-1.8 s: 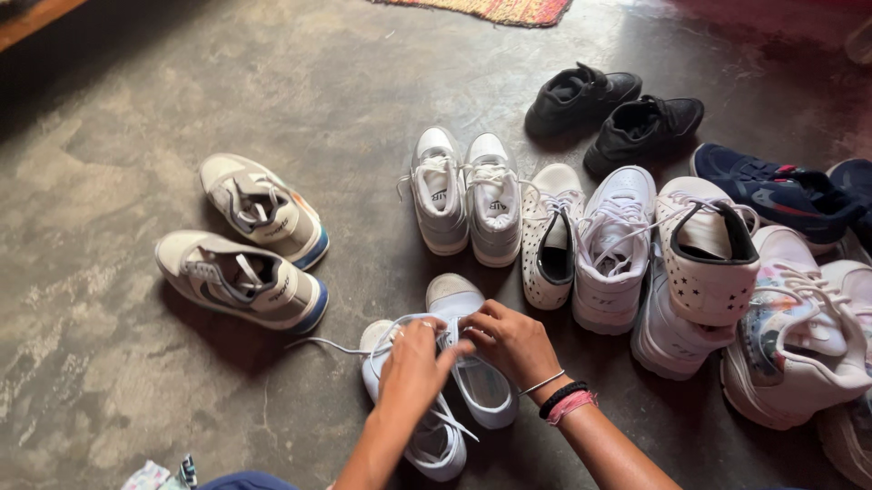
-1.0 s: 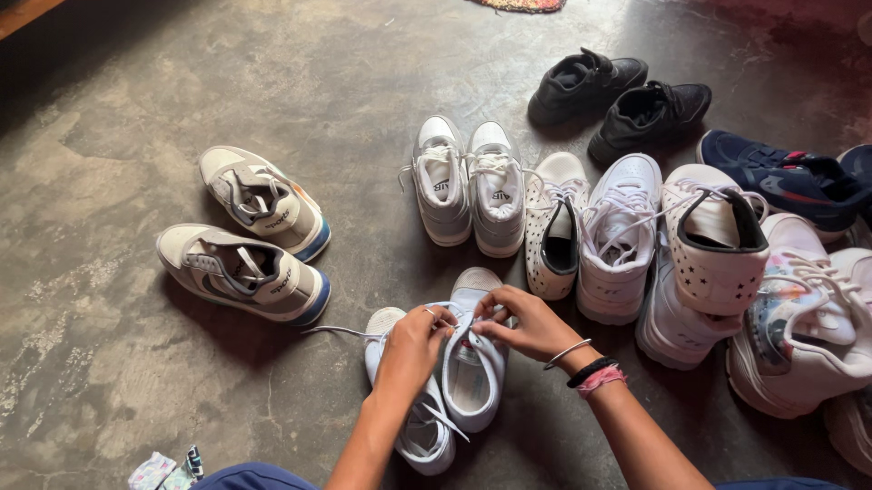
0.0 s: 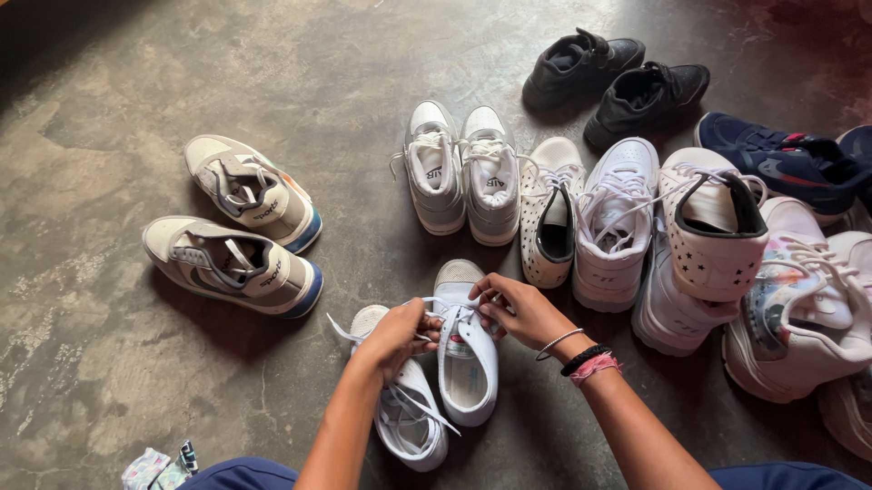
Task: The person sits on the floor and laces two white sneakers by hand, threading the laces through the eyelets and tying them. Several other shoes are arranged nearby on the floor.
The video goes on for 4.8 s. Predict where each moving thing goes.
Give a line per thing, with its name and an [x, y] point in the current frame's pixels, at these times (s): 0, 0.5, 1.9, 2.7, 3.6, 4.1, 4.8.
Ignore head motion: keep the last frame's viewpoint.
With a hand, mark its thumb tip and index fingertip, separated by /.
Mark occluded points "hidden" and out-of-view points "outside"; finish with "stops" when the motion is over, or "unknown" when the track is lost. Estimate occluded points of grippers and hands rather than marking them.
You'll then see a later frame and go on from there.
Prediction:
white canvas sneaker: [466, 343] [458, 344] [470, 343] [474, 343] [471, 341] [473, 332] [490, 335]
left hand: [421, 304]/[434, 320] [406, 294]/[406, 286] [454, 327]/[455, 321] [467, 327]/[458, 324] [465, 325]/[461, 319] [444, 332]/[445, 289] [468, 327]/[450, 291]
right hand: [480, 309]/[472, 299] [470, 306]/[477, 292] [492, 331]/[485, 315] [495, 330]/[488, 319] [490, 323]/[482, 307] [523, 278]/[520, 281] [645, 223]/[631, 228]

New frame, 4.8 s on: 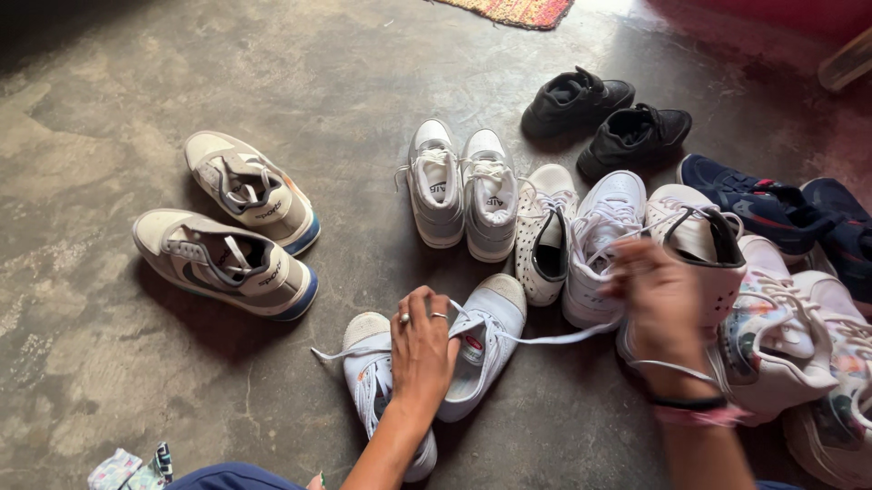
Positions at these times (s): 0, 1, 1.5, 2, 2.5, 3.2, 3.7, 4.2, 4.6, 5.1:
white canvas sneaker: [478, 346] [475, 351] [477, 350] [473, 355] [489, 339] [488, 327] [486, 370] stops
left hand: [456, 337]/[442, 301] [460, 322]/[460, 321] [461, 319]/[459, 324] [411, 296]/[417, 300] [310, 264]/[319, 264] [462, 338]/[439, 295] [435, 351]/[465, 314] [369, 285]/[390, 295] [341, 285]/[361, 281] [487, 375]/[478, 367]
right hand: [628, 248]/[615, 252] [473, 336]/[483, 330] [471, 337]/[480, 328] [470, 351]/[481, 307] [497, 324]/[515, 283] [508, 318]/[504, 286] [544, 401]/[537, 373] [548, 338]/[542, 328] [498, 377]/[510, 344] [508, 362]/[503, 348]

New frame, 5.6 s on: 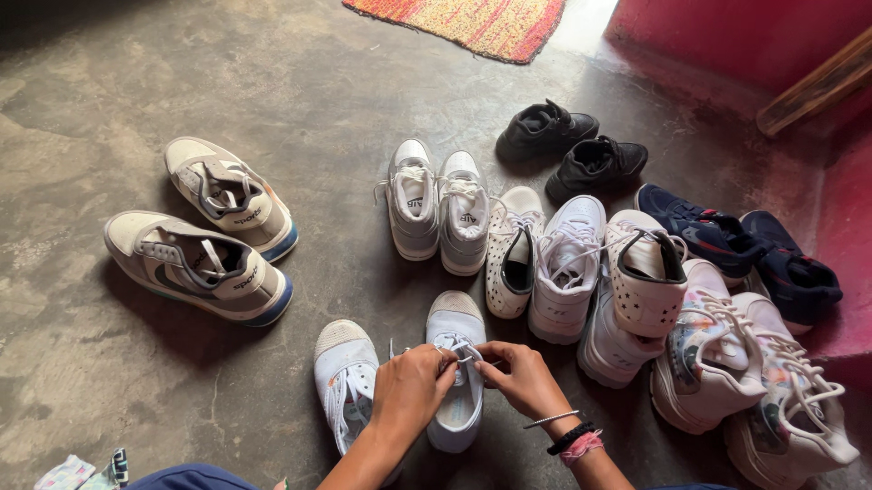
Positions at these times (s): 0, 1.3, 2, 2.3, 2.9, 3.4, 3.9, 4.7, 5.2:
white canvas sneaker: [455, 370] [454, 370] [462, 359] [463, 358] [459, 358] [495, 364] [492, 348] stops
white canvas sneaker: [350, 392] [350, 392] [350, 392] [350, 392] [350, 392] [372, 408] [408, 384] [413, 372] [410, 373]
left hand: [455, 366]/[453, 360] [461, 361]/[457, 351] [439, 388]/[417, 340] [429, 380]/[418, 356] [252, 288]/[257, 292] [367, 410]/[344, 387] [403, 363]/[390, 363] [409, 401]/[390, 369] [400, 386]/[385, 361]
right hand: [476, 363]/[473, 351] [475, 360]/[473, 351] [520, 317]/[512, 317] [699, 264]/[685, 259] [445, 429]/[449, 391] [512, 409]/[510, 381] [433, 410]/[423, 366] [416, 378]/[420, 362] [416, 380]/[420, 353]

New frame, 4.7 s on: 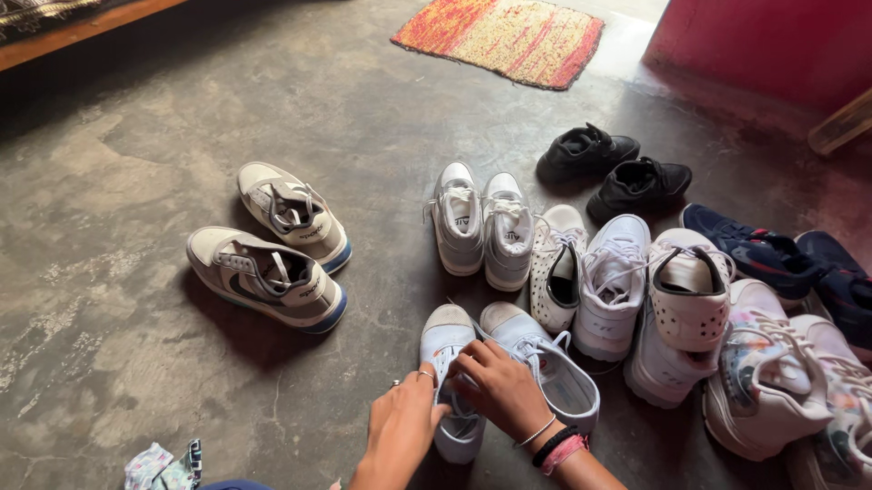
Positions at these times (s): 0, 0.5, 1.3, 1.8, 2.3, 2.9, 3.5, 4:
white canvas sneaker: [451, 381] [448, 382] [440, 393] [427, 387] [452, 388] [440, 382] [433, 380] [435, 372]
left hand: [446, 410]/[428, 379] [438, 395]/[424, 370] [470, 394]/[460, 348] [416, 345]/[431, 356] [467, 371]/[464, 350] [426, 344]/[430, 344] [441, 370]/[427, 362] [441, 377]/[429, 365]
right hand: [453, 387]/[458, 371] [453, 390]/[457, 363] [458, 363]/[459, 347] [676, 292]/[654, 303] [488, 383]/[478, 347] [515, 325]/[521, 316] [459, 342]/[458, 332] [461, 342]/[461, 335]

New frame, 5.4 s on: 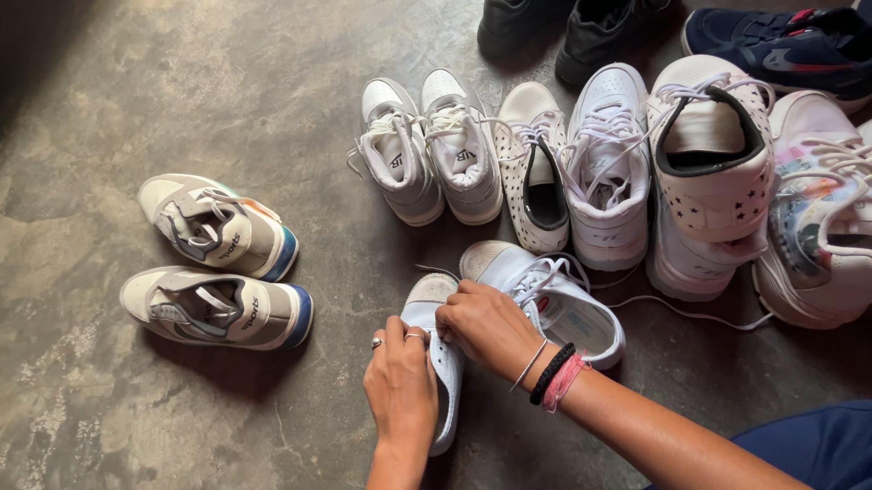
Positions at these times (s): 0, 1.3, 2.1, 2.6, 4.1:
white canvas sneaker: [433, 359] [431, 349] [442, 299] [452, 312] [449, 311]
left hand: [422, 349]/[419, 340] [412, 332]/[403, 334] [359, 331]/[346, 308] [70, 386]/[58, 383] [427, 311]/[406, 293]
right hand: [448, 336]/[451, 332] [439, 327]/[452, 299] [468, 297]/[475, 276] [463, 311]/[492, 295] [438, 301]/[443, 289]

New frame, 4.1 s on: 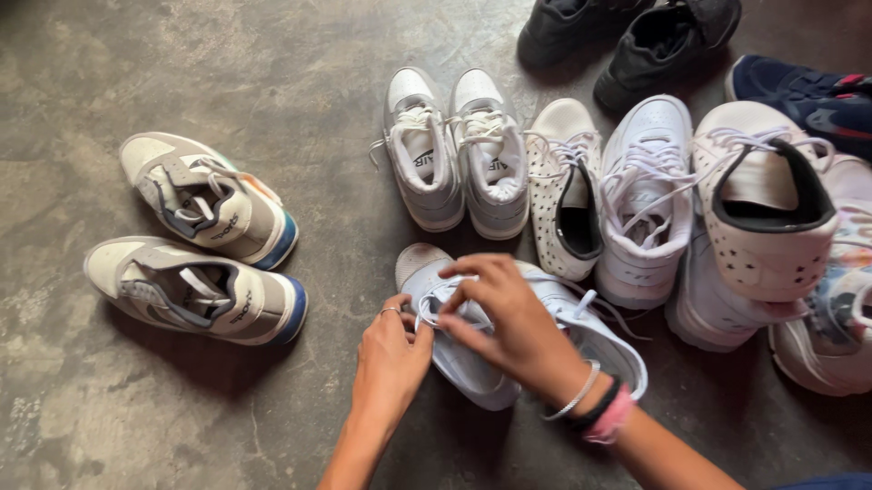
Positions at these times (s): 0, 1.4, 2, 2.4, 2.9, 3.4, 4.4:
white canvas sneaker: [454, 327] [451, 328] [452, 327] [451, 327] [454, 329] [449, 338] [435, 301]
left hand: [425, 320]/[403, 297] [419, 320]/[415, 300] [415, 318]/[414, 301] [421, 318]/[413, 300] [421, 304]/[412, 305] [382, 289]/[383, 292] [110, 296]/[109, 268]
right hand: [451, 319]/[458, 307] [454, 314]/[459, 302] [450, 314]/[458, 302] [442, 313]/[455, 302] [445, 326]/[454, 275] [455, 322]/[449, 294] [476, 319]/[487, 301]

